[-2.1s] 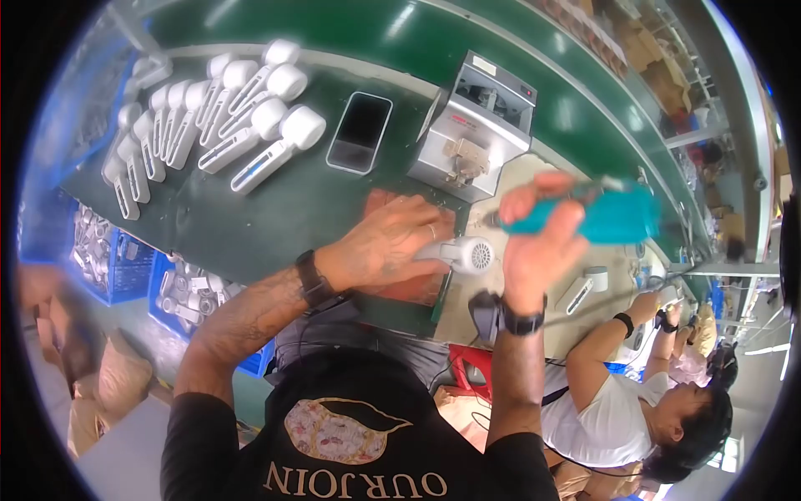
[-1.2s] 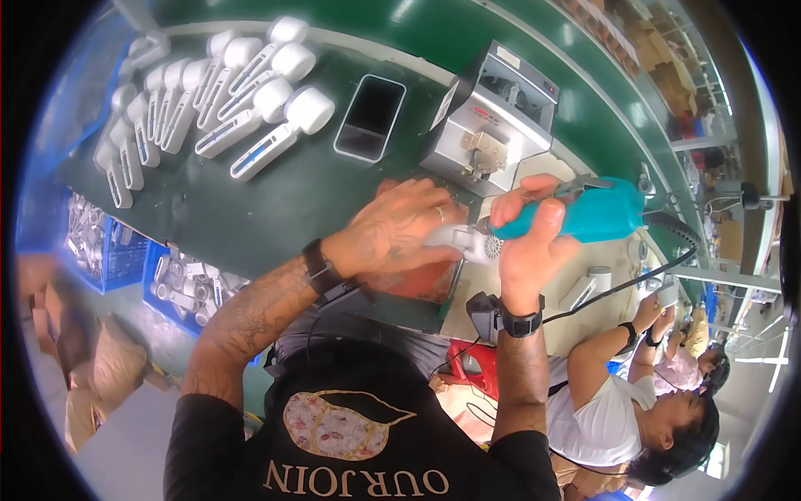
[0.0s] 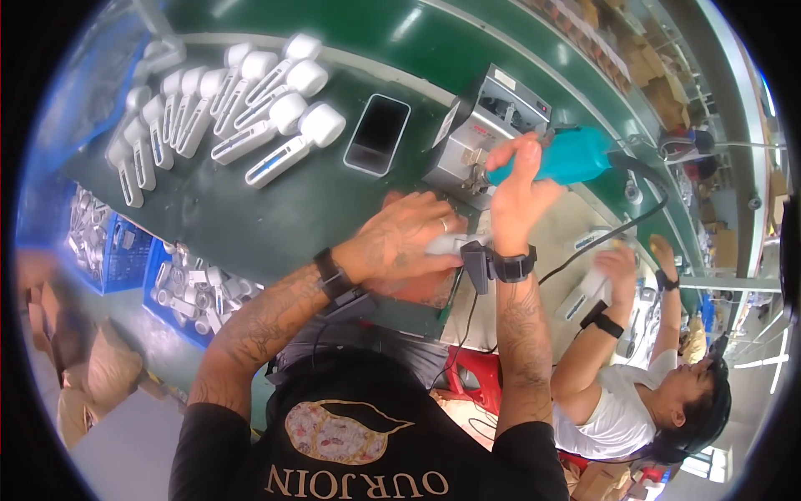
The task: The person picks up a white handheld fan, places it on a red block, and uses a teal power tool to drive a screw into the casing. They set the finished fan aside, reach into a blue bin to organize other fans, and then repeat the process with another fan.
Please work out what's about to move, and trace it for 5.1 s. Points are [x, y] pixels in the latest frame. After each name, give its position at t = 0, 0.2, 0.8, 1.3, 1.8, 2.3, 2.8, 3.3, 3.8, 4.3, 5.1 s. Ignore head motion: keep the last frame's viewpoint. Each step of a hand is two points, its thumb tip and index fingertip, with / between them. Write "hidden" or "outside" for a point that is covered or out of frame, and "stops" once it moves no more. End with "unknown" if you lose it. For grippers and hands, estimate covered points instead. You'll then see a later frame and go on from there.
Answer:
teal electric screwdriver: [553, 160] [554, 162] [558, 250] [551, 248] [580, 328] [581, 337] [577, 363] [580, 340] [570, 273] [562, 262] [583, 246]
white handheld fan: [451, 245] [452, 245] [454, 246] [451, 245] [366, 226] [205, 154] [206, 166] stops
white handheld fan: hidden hidden hidden hidden [562, 266] [562, 266] [562, 266] [526, 265] [464, 258] [457, 261] [465, 258]
left hand: [453, 259]/[462, 226] [452, 261]/[463, 229] [447, 251]/[462, 226] [448, 248]/[460, 224] [344, 246]/[336, 221] [206, 167]/[193, 150] [557, 282]/[545, 255] [517, 271]/[517, 255] [448, 267]/[457, 244] [449, 271]/[455, 246] [459, 261]/[459, 237]
right hand: [535, 140]/[517, 137] [536, 145]/[516, 145] [545, 238]/[520, 220] [530, 241]/[511, 234] [608, 343]/[567, 307] [582, 347]/[553, 304] [561, 376]/[541, 331] [569, 348]/[547, 314] [568, 281]/[530, 236] [557, 268]/[524, 221] [588, 240]/[546, 199]

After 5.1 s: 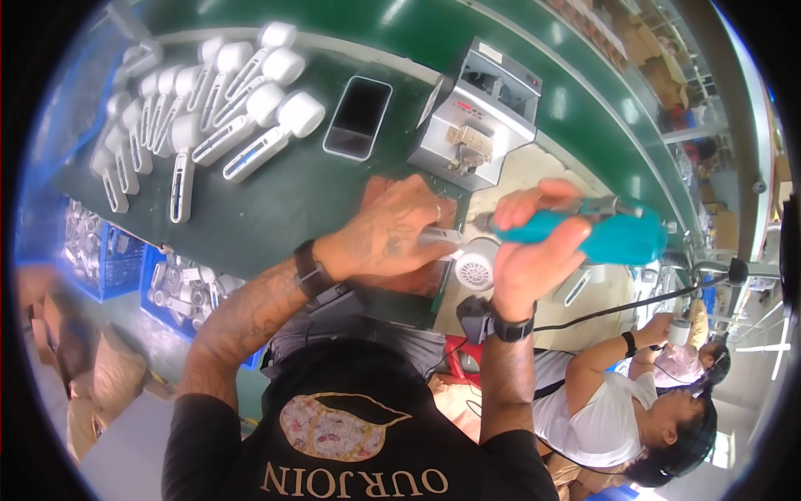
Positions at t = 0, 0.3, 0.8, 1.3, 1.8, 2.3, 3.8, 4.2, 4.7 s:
teal electric screwdriver: [581, 232] [567, 131] [546, 133] [555, 204] [546, 202] [558, 139] [549, 246] [569, 314] [544, 309]
white handheld fan: [453, 245] [453, 229] [453, 232] [451, 233] [454, 234] [446, 233] [441, 265] [150, 194] [139, 202]
left hand: [448, 248]/[447, 223] [442, 238]/[442, 214] [444, 247]/[448, 216] [443, 245]/[446, 213] [443, 243]/[446, 218] [434, 236]/[445, 214] [431, 274]/[443, 254] [167, 216]/[152, 202] [186, 176]/[168, 173]
right hand: [586, 226]/[538, 180] [552, 110]/[522, 105] [520, 118]/[496, 121] [534, 188]/[509, 174] [522, 188]/[497, 195] [534, 117]/[512, 115] [550, 240]/[519, 228] [587, 324]/[545, 291] [553, 322]/[511, 280]

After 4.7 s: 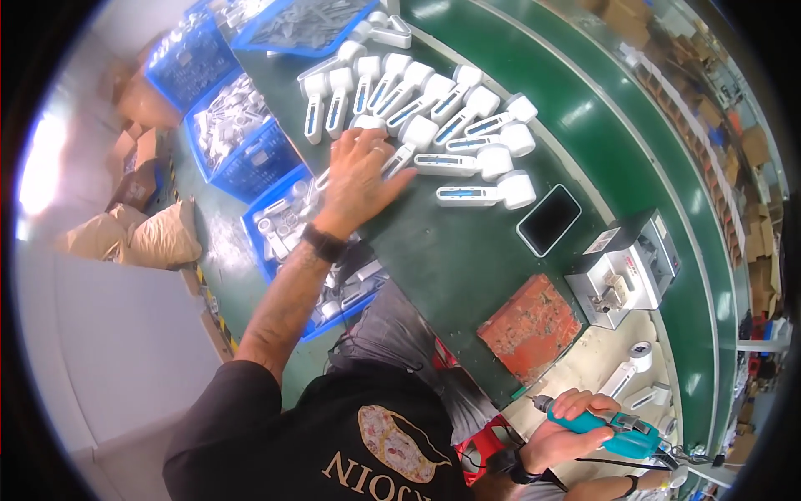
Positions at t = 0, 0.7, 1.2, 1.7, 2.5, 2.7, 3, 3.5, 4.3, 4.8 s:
teal electric screwdriver: [606, 428] [604, 428] [596, 428] [599, 448] [612, 454] [637, 443] [681, 331] [670, 343] [655, 355] [642, 354]
white handheld fan: [627, 369] [627, 369] [627, 369] [627, 369] [604, 380] [572, 357] [567, 349] [568, 345] stops
left hand: [399, 166]/[386, 151] [399, 167]/[388, 156] [395, 168]/[385, 157] [498, 223]/[504, 200] [592, 378]/[596, 364] [558, 353]/[562, 337] [549, 354]/[571, 332] stops
right hand: [609, 439]/[594, 399] [600, 435]/[588, 398] [592, 434]/[583, 397] [585, 449]/[587, 414] [610, 459]/[602, 423] [643, 451]/[629, 404] [679, 313]/[663, 296] [665, 311]/[648, 297] [652, 338]/[635, 319] [636, 343]/[618, 333]

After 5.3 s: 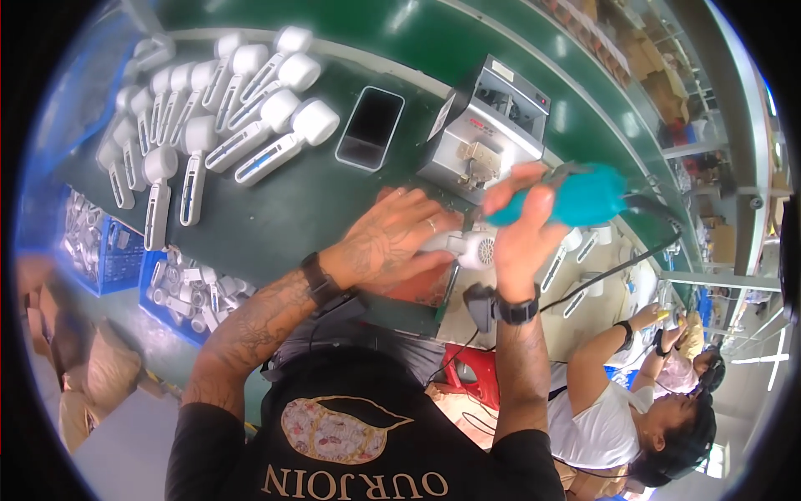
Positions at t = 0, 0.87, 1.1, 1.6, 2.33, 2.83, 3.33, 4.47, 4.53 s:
teal electric screwdriver: [562, 199] [560, 250] [555, 251] [549, 252] [575, 340] [567, 369] [573, 356] [565, 151] [562, 153]
white handheld fan: [452, 245] [450, 242] [450, 244] [448, 241] [165, 111] [170, 104] stops
white handheld fan: hidden hidden hidden hidden [559, 257] [559, 257] [541, 261] [448, 250] [447, 249]
left hand: [443, 257]/[454, 223] [439, 249]/[457, 223] [439, 251]/[457, 224] [438, 251]/[456, 222] [183, 134]/[161, 121] [544, 266]/[539, 239] [531, 271]/[532, 254] [449, 264]/[457, 232] [450, 264]/[457, 232]
right hand: [545, 183]/[515, 171] [549, 248]/[518, 216] [542, 249]/[514, 221] [528, 251]/[508, 235] [587, 356]/[549, 315] [552, 386]/[530, 331] [560, 368]/[541, 323] [552, 133]/[527, 132] [539, 132]/[519, 133]

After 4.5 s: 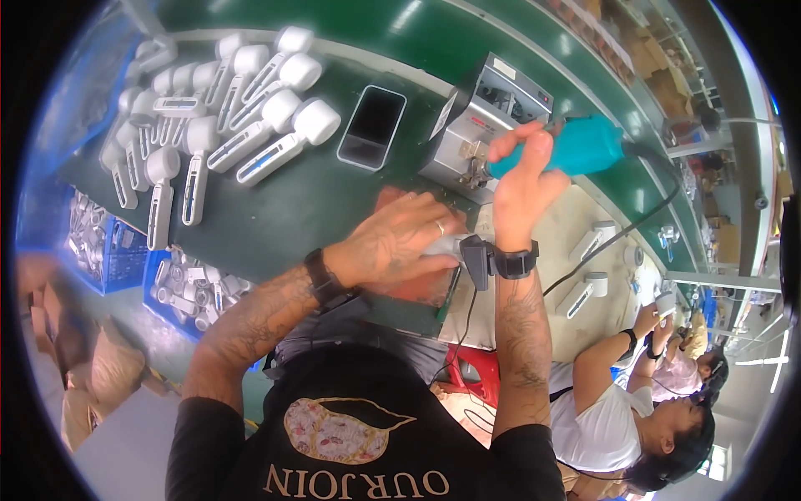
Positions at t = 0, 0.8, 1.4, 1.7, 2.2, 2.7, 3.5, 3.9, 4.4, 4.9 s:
teal electric screwdriver: [561, 149] [553, 222] [553, 205] [563, 153] [573, 233] [550, 251] [566, 331] [547, 317] [535, 322] [523, 304]
white handheld fan: [196, 169] [196, 169] [196, 169] [196, 169] [196, 169] [196, 169] [196, 169] [196, 169] [175, 255] hidden
white handheld fan: [161, 197] [161, 197] [161, 197] [161, 197] [161, 197] [161, 197] [161, 197] [161, 197] [151, 278] hidden
white handheld fan: [171, 106] [171, 106] [171, 106] [171, 106] [171, 106] [171, 106] [171, 106] [171, 106] [171, 106] [179, 126]
white handheld fan: [447, 247] [450, 249] [454, 247] [448, 245] [455, 244] [453, 246] [357, 296] [148, 292] hidden hidden
left hand: [450, 262]/[457, 230] [447, 264]/[455, 229] [449, 262]/[453, 225] [447, 258]/[452, 222] [447, 250]/[456, 221] [443, 252]/[453, 224] [341, 311]/[342, 290] [170, 285]/[143, 272] [187, 283]/[170, 276] [171, 129]/[157, 158]
right hand: [538, 128]/[518, 130] [531, 211]/[507, 199] [538, 187]/[511, 186] [543, 132]/[522, 131] [557, 217]/[525, 195] [532, 246]/[509, 228] [626, 349]/[585, 309] [585, 325]/[531, 299] [560, 323]/[509, 298] [547, 311]/[494, 272]

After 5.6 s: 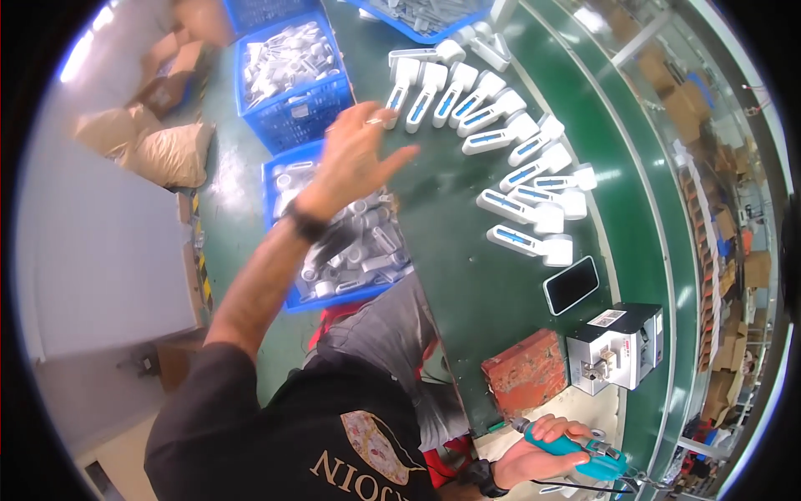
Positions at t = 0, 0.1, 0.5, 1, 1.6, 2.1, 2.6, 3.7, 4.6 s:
teal electric screwdriver: [578, 451] [576, 454] [566, 464] [571, 445] [575, 442] [565, 450] [559, 468] [565, 448] [556, 475]
bunch of white handheld fans: [451, 96] [451, 96] [451, 86] [446, 90] [334, 161] hidden hidden hidden hidden
bunch of white handheld fans: [532, 159] [532, 159] [532, 159] [532, 159] [532, 159] [532, 159] [520, 155] [331, 185] hidden
white handheld fan: [522, 210] [522, 210] [522, 210] [522, 210] [522, 210] [522, 210] [514, 202] [462, 175] [547, 224]
left hand: [410, 151]/[395, 114] [453, 131]/[439, 98] [467, 125]/[461, 92] [473, 128]/[447, 98] [339, 198]/[324, 182] [474, 181]/[469, 144] [525, 202]/[532, 163] [337, 200]/[322, 187] [540, 259]/[540, 209]

